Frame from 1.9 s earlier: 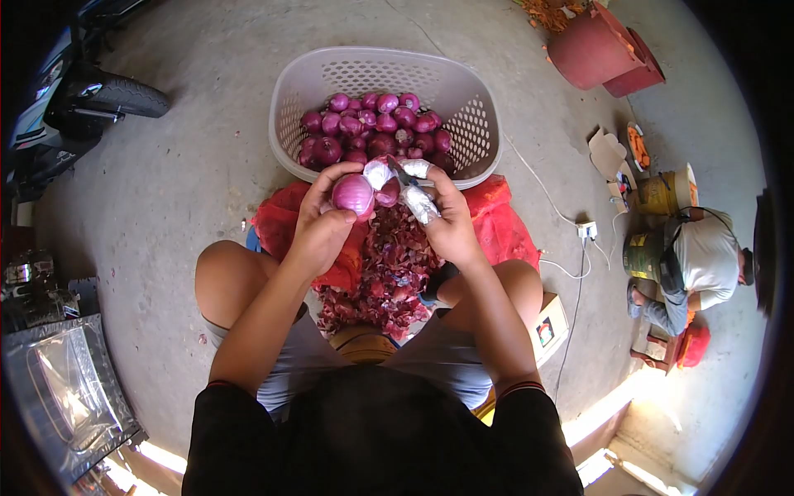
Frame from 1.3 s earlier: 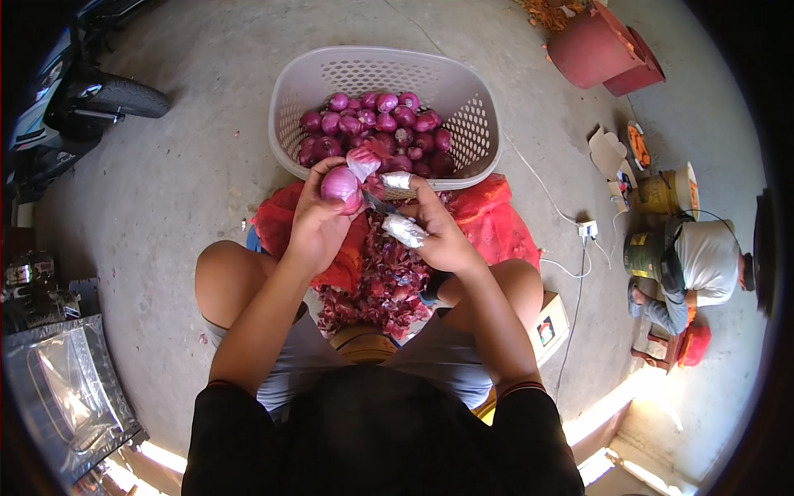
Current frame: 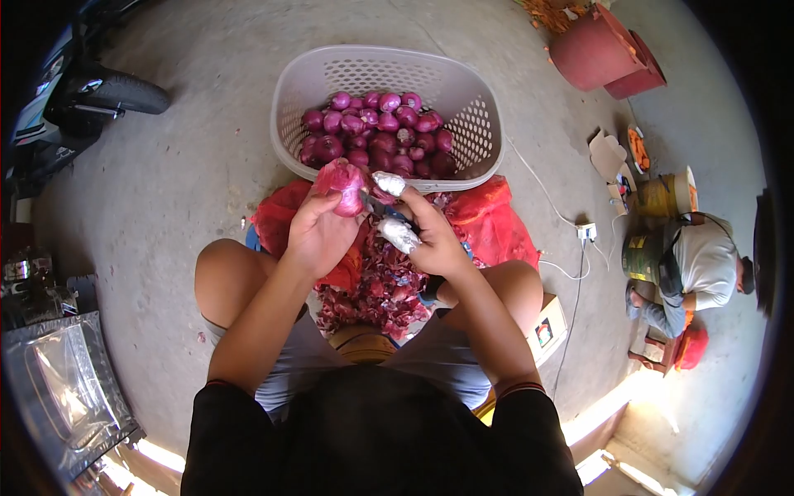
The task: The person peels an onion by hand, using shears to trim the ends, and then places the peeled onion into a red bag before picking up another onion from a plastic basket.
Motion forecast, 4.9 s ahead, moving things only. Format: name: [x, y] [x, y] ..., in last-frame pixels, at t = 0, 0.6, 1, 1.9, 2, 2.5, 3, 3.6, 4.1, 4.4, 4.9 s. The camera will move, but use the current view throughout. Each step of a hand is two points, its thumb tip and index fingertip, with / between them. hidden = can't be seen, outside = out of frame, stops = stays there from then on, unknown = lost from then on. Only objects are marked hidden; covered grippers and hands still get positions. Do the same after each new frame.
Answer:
red onion: [341, 188] [352, 195] [352, 189] [355, 187] [348, 185] [350, 184] [345, 184] [356, 197] [348, 196] [355, 200] [356, 195]
blue-handled cutting tool: [388, 212] [390, 206] [409, 185] [432, 201] [419, 218] [413, 188] [409, 210] [400, 207] [415, 184] [400, 207] [395, 202]
left hand: [332, 197]/[345, 159] [348, 205]/[356, 158] [358, 208]/[352, 154] [368, 205]/[353, 155] [363, 201]/[347, 154] [359, 201]/[348, 153] [349, 204]/[347, 153] [364, 224]/[359, 177] [357, 225]/[342, 179] [361, 227]/[355, 188] [371, 215]/[350, 170]
right hand: [393, 236]/[386, 186] [380, 223]/[381, 181] [394, 208]/[396, 166] [423, 207]/[432, 152] [405, 227]/[420, 160] [404, 203]/[400, 170] [406, 225]/[401, 171] [394, 228]/[393, 178] [402, 204]/[400, 167] [391, 223]/[384, 182] [393, 221]/[385, 189]

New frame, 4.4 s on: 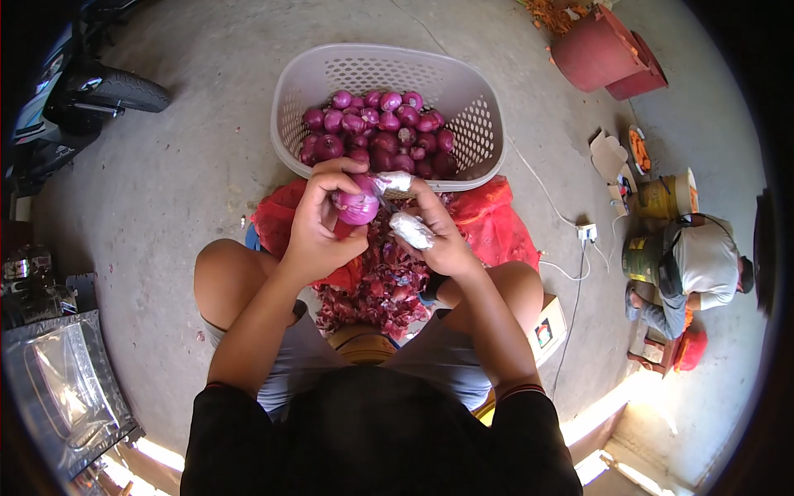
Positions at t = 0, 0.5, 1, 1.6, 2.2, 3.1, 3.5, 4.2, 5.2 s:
blue-handled cutting tool: [402, 208] [396, 203] [405, 187] [409, 213] [411, 207] [413, 197] [401, 210] stops
left hand: [362, 228]/[357, 189] [372, 216]/[351, 170] [363, 209]/[345, 171] [375, 220]/[362, 171] [377, 221]/[366, 173] [371, 220]/[362, 169] [368, 216]/[358, 167] [357, 212]/[349, 161] [364, 216]/[354, 167]
right hand: [392, 225]/[386, 183] [395, 222]/[386, 190] [400, 206]/[397, 168] [415, 235]/[404, 184] [405, 224]/[396, 184] [407, 218]/[406, 178] [402, 229]/[397, 183] [401, 227]/[400, 177] [401, 237]/[394, 190]

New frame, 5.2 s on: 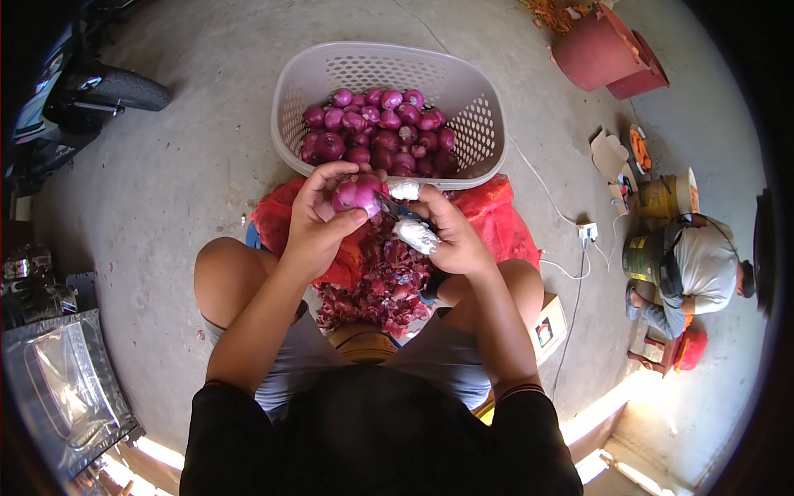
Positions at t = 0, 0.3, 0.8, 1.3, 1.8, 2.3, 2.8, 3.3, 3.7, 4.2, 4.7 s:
blue-handled cutting tool: [401, 211] [403, 201] [400, 210] [413, 199] [395, 218] [397, 207] [387, 216] [391, 215] [393, 202] [398, 219] [405, 211]
left hand: [366, 214]/[355, 165] [360, 211]/[354, 164] [362, 212]/[358, 166] [332, 205]/[347, 155] [321, 175]/[355, 155] [325, 182]/[367, 168] [321, 179]/[363, 167] [328, 182]/[366, 172] [325, 180]/[357, 159] [334, 179]/[358, 155] [327, 181]/[365, 163]
right hand: [403, 236]/[396, 188] [399, 225]/[396, 185] [401, 233]/[397, 187] [404, 221]/[405, 172] [386, 239]/[397, 180] [385, 228]/[385, 186] [389, 237]/[384, 192] [389, 235]/[381, 197] [378, 215]/[380, 180] [393, 208]/[392, 171] [420, 200]/[404, 171]

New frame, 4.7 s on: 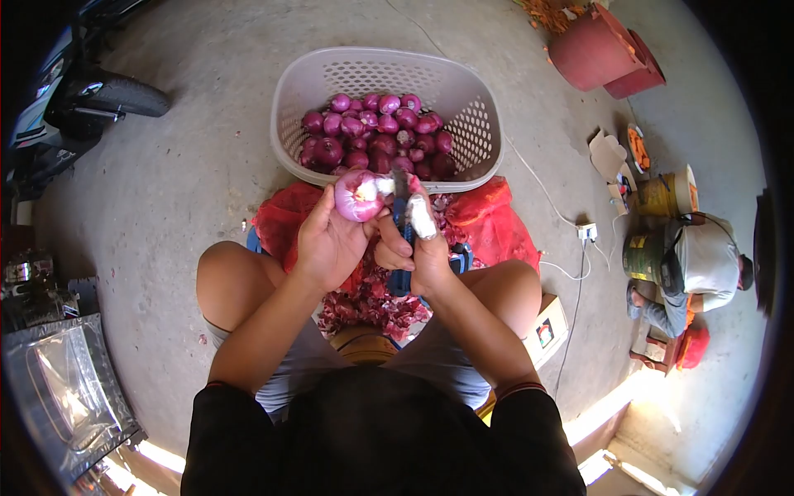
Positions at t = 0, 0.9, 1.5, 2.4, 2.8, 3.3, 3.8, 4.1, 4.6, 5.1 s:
blue-handled cutting tool: [401, 213] [385, 209] [389, 202] [394, 202] [397, 198] [413, 210] [400, 217] [399, 213] [417, 197] [417, 210]
left hand: [324, 186]/[362, 168] [328, 186]/[345, 162] [333, 192]/[344, 163] [330, 192]/[344, 158] [366, 202]/[360, 162] [364, 207]/[343, 155] [372, 220]/[357, 168] stops
right hand: [415, 203]/[400, 175] [373, 227]/[376, 185] [377, 213]/[380, 179] [384, 222]/[386, 179] [390, 209]/[390, 176] [422, 230]/[413, 176] [407, 241]/[389, 195] [396, 234]/[386, 195] [407, 213]/[403, 176] [407, 232]/[409, 183]

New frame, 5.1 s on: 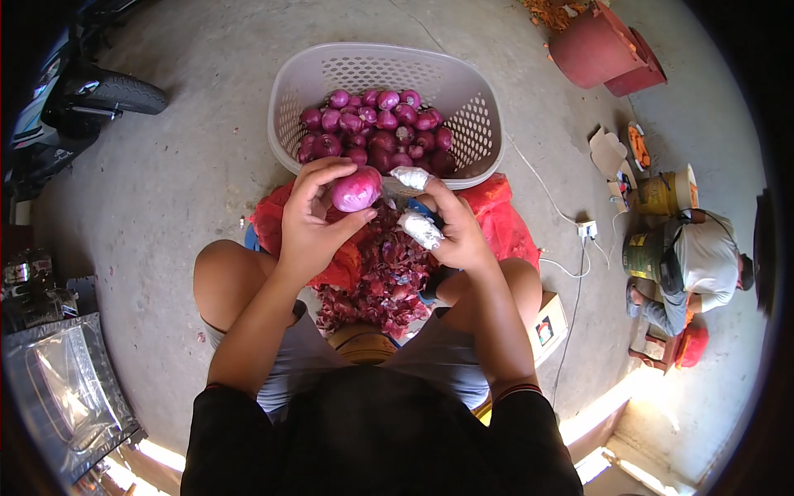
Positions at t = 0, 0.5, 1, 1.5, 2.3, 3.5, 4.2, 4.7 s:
red onion: [356, 188] [353, 190] [351, 189] [348, 193] [351, 192] [361, 202] [365, 205] [372, 213]
blue-handled cutting tool: [417, 208] [399, 212] [393, 215] [389, 215] [410, 204] [407, 192] stops
left hand: [370, 215]/[354, 165] [366, 213]/[346, 171] [353, 212]/[355, 172] [353, 212]/[355, 175] [364, 209]/[346, 175] [365, 222]/[365, 175] [367, 223]/[369, 181] [372, 230]/[381, 189]
right hand: [406, 230]/[408, 181] [390, 237]/[391, 187] [391, 239]/[386, 192] [385, 235]/[384, 188] [397, 223]/[410, 179] [417, 218]/[416, 191] [419, 211]/[413, 188] [413, 215]/[410, 197]

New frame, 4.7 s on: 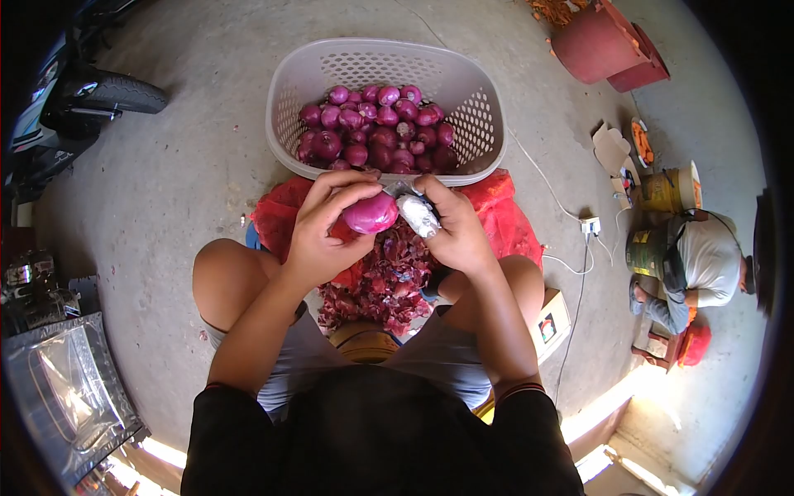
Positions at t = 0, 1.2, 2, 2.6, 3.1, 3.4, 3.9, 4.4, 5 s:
red onion: [370, 212] [376, 222] [378, 226] [381, 229] [380, 229] [377, 224] [365, 207] [349, 192] [335, 192]
blue-handled cutting tool: [409, 191] [420, 203] [421, 211] [422, 212] [424, 208] [419, 214] [432, 205] [409, 193] [381, 206]
left hand: [370, 229]/[378, 187] [374, 237]/[389, 191] [373, 252]/[384, 189] [376, 252]/[387, 191] [373, 251]/[389, 195] [373, 247]/[384, 191] [354, 220]/[366, 172] [349, 189]/[348, 165] [323, 202]/[328, 162]
right hand: [413, 213]/[410, 195] [404, 221]/[414, 209] [408, 229]/[415, 218] [412, 233]/[420, 218] [419, 224]/[423, 218] [409, 233]/[415, 220] [418, 227]/[424, 211] [417, 225]/[411, 182] [393, 233]/[379, 192]

